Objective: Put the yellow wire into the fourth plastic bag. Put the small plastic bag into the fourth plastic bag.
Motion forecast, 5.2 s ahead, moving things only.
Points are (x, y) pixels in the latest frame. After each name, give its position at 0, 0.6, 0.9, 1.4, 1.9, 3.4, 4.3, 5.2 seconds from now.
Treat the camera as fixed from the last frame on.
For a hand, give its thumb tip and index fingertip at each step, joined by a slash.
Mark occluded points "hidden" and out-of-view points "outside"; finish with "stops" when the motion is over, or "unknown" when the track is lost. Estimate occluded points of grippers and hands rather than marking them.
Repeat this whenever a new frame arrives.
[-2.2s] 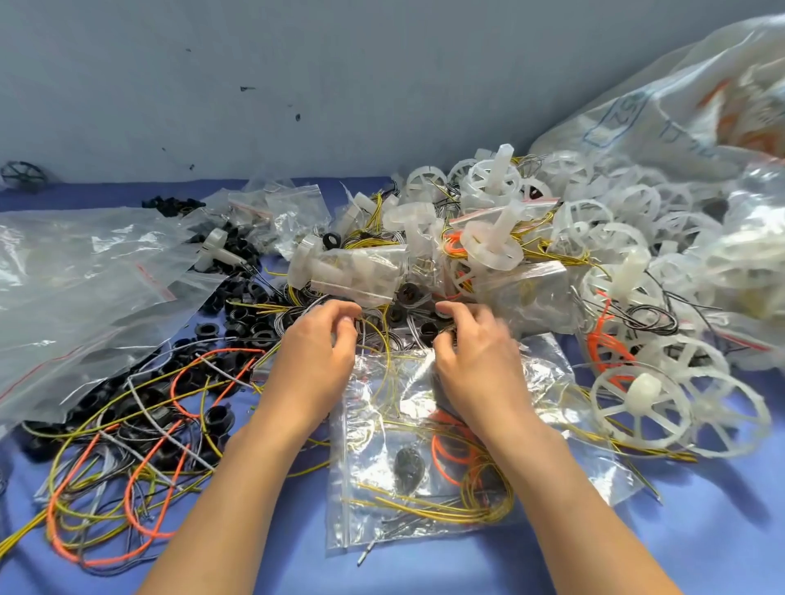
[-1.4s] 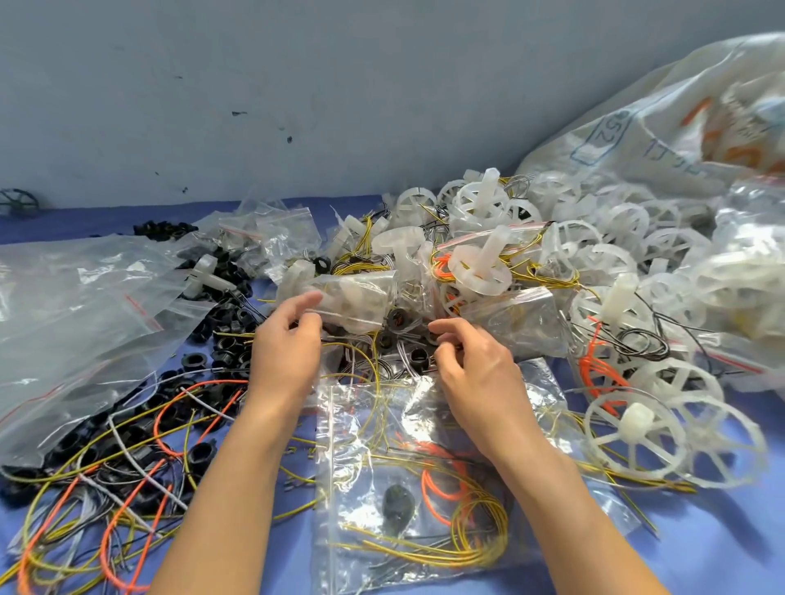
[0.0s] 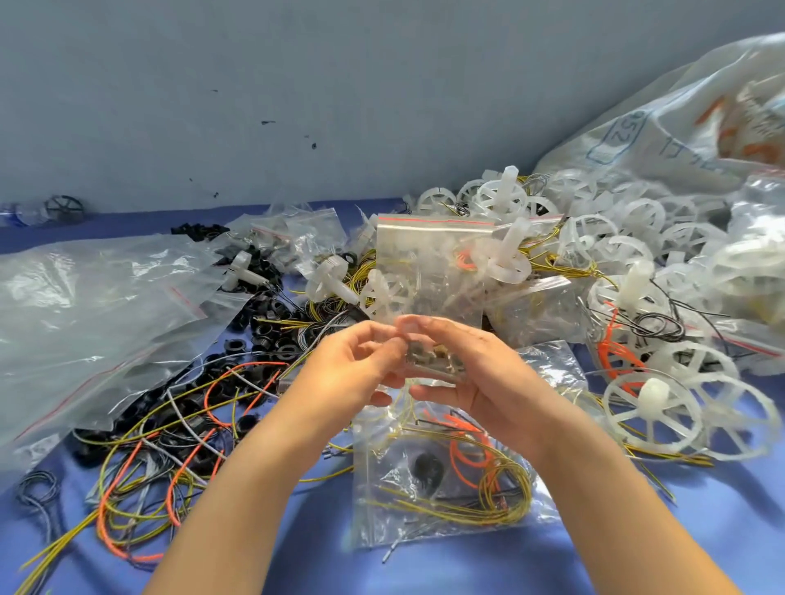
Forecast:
small zip bag of metal parts: (429, 301) (402, 347) (395, 319) (374, 345) (400, 345) (385, 331) (398, 336) (399, 353)
left hand: (404, 340)/(408, 342) (388, 348)/(406, 342) (381, 350)/(398, 343) (382, 346)/(393, 348) (387, 346)/(405, 338) (391, 349)/(405, 337) (390, 330)/(401, 328) (405, 357)/(406, 339)
right hand: (417, 321)/(392, 323) (404, 349)/(393, 339) (415, 345)/(405, 342) (395, 372)/(388, 344) (406, 355)/(399, 344) (401, 353)/(389, 339) (404, 346)/(397, 329) (407, 338)/(402, 327)

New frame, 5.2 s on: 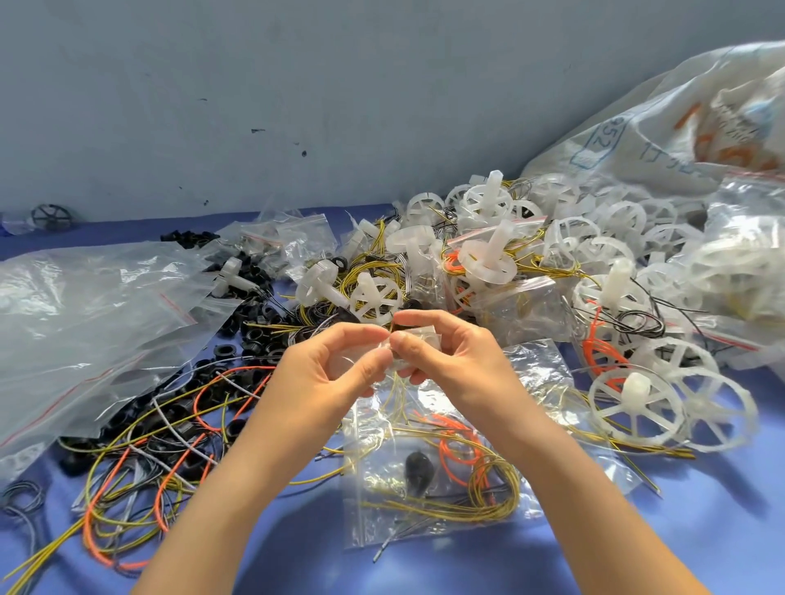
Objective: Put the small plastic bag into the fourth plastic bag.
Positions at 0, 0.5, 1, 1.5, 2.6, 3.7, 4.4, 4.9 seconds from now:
small zip bag of metal parts: (386, 352) (344, 355) (308, 416) hidden (426, 494) stops
white plastic wheel with stem: (635, 401) (635, 401) (635, 401) (635, 401) (635, 401) (501, 365) (364, 368) (336, 358)
left hand: (392, 356)/(394, 338) (308, 355)/(318, 346) (271, 411)/(282, 406) (383, 457)/(405, 451) (317, 386)/(337, 392) (430, 353)/(440, 332) (330, 364)/(348, 379) (301, 375)/(322, 362)
right hand: (394, 338)/(390, 327) (395, 327)/(385, 306) (360, 408)/(341, 410) (362, 395)/(339, 404) (490, 334)/(469, 298) (523, 340)/(515, 316) (383, 354)/(368, 342) (354, 352)/(325, 367)

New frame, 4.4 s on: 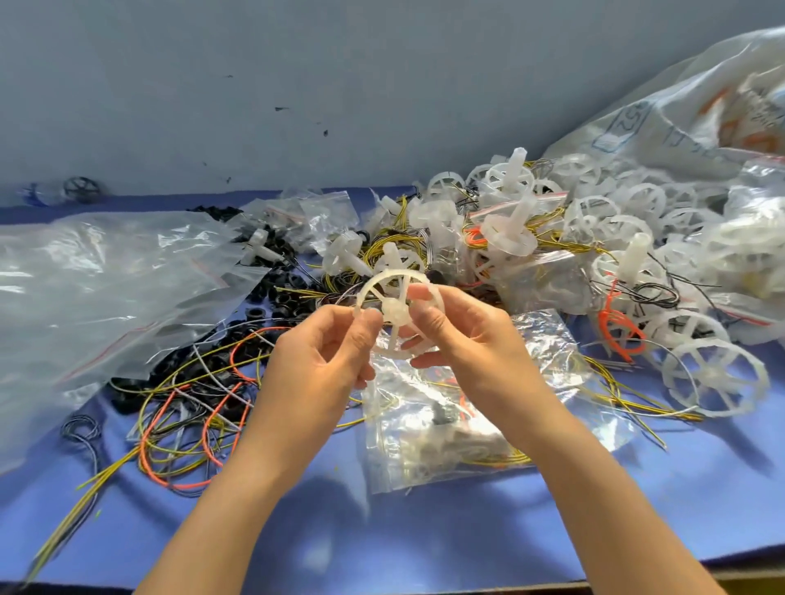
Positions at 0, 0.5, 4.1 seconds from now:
large clear zip bag with wires: (466, 407) (466, 407) (448, 397)
white plastic wheel with stem: (399, 314) (372, 305) hidden
left hand: (368, 308)/(381, 326) (339, 320)/(356, 312) (451, 358)/(463, 359)
right hand: (415, 304)/(399, 295) (387, 304)/(360, 317) (491, 287)/(467, 255)

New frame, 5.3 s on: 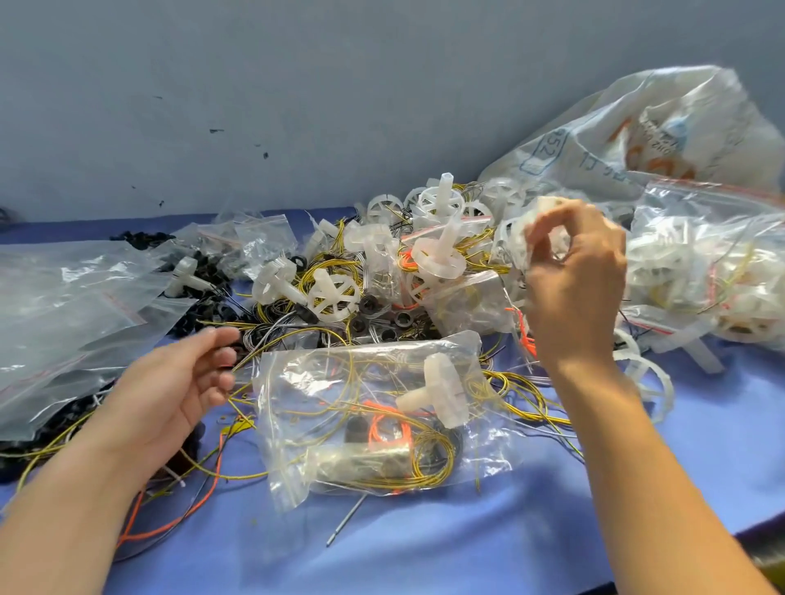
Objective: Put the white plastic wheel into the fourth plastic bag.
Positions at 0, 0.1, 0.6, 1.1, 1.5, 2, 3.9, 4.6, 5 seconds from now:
large clear zip bag with wires: (374, 417) (374, 417) (374, 417) (374, 417) (374, 417) (374, 417) (372, 413) (363, 422) (336, 392)
white plastic wheel with stem: (542, 233) (502, 216) (343, 301) (320, 286) (263, 263) (123, 279) hidden hidden hidden
coiled black wire: hidden hidden (344, 352) (318, 359) (298, 345) (359, 310) (348, 320) (348, 320) hidden
left hand: (215, 328)/(240, 331) (201, 296)/(230, 299) (320, 295)/(320, 284) (280, 293)/(280, 291) (215, 283)/(218, 282) (76, 313)/(84, 312) unknown
right hand: (536, 233)/(529, 228) (485, 220)/(503, 212) (341, 308)/(335, 294) (335, 361)/(342, 324) (328, 351)/(329, 355) (364, 296)/(368, 286) (245, 386)/(227, 399) (284, 376)/(316, 380) (299, 305)/(308, 320)

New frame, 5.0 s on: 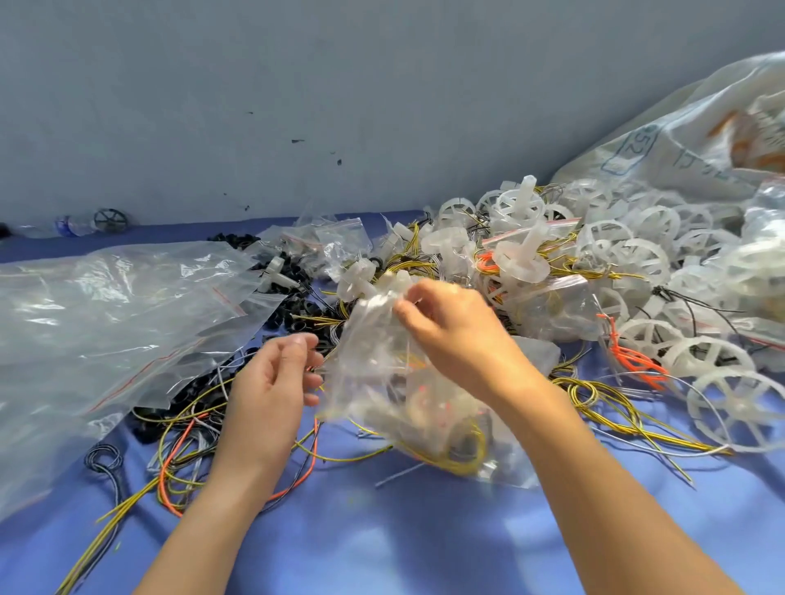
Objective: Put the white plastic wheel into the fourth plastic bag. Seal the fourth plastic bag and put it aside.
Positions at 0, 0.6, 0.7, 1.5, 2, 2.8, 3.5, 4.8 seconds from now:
large clear zip bag with wires: (423, 386) (435, 332) (431, 315) (447, 363) (439, 351) (452, 374) (450, 374) (445, 370)
left hand: (296, 334)/(319, 336) (370, 240)/(383, 252) (386, 219)/(394, 239) (359, 264)/(372, 271) (360, 250)/(370, 257) (395, 264)/(405, 264) (404, 265)/(414, 269) (404, 269)/(418, 273)
right hand: (396, 301)/(402, 315) (495, 238)/(487, 246) (510, 241)/(498, 245) (533, 246)/(514, 254) (516, 230)/(504, 230) (445, 225)/(433, 242) (403, 279)/(408, 270) (415, 283)/(411, 265)

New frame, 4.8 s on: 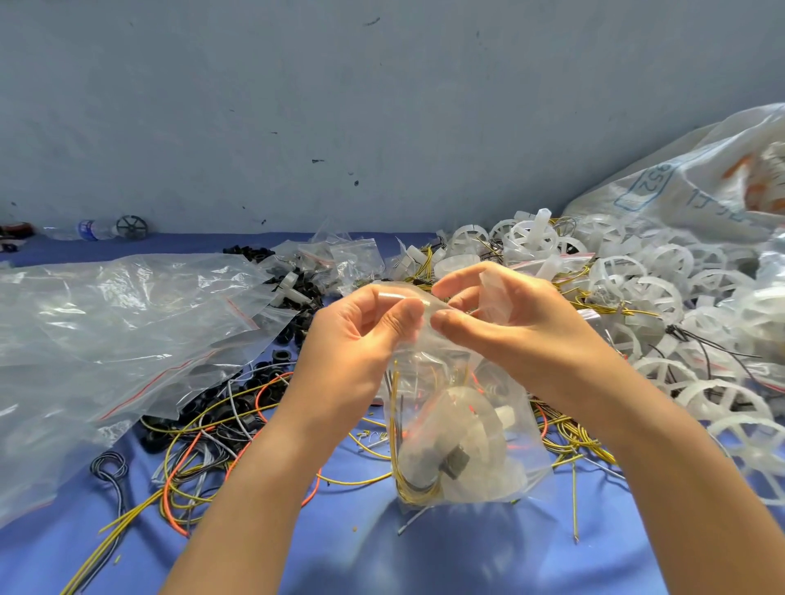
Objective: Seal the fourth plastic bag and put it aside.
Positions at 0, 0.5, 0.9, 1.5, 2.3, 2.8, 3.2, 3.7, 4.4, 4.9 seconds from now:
large clear zip bag with wires: (456, 402) (458, 404) (452, 406) (441, 394) (428, 378) (439, 384) (441, 390) (446, 385) (448, 391) (442, 392)
left hand: (422, 302)/(436, 306) (421, 301)/(429, 303) (432, 313)/(440, 315) (382, 298)/(394, 297) (361, 298)/(372, 293) (446, 285)/(446, 283) (460, 272)/(458, 289) (473, 282)/(453, 276) (483, 271)/(468, 313) (459, 272)/(458, 288)
right hand: (433, 316)/(429, 297) (442, 315)/(437, 311) (441, 319)/(432, 315) (484, 298)/(496, 289) (497, 276)/(492, 252) (489, 266)/(478, 253) (468, 276)/(449, 269) (468, 267)/(468, 261) (458, 271)/(451, 271) (455, 262)/(452, 272)

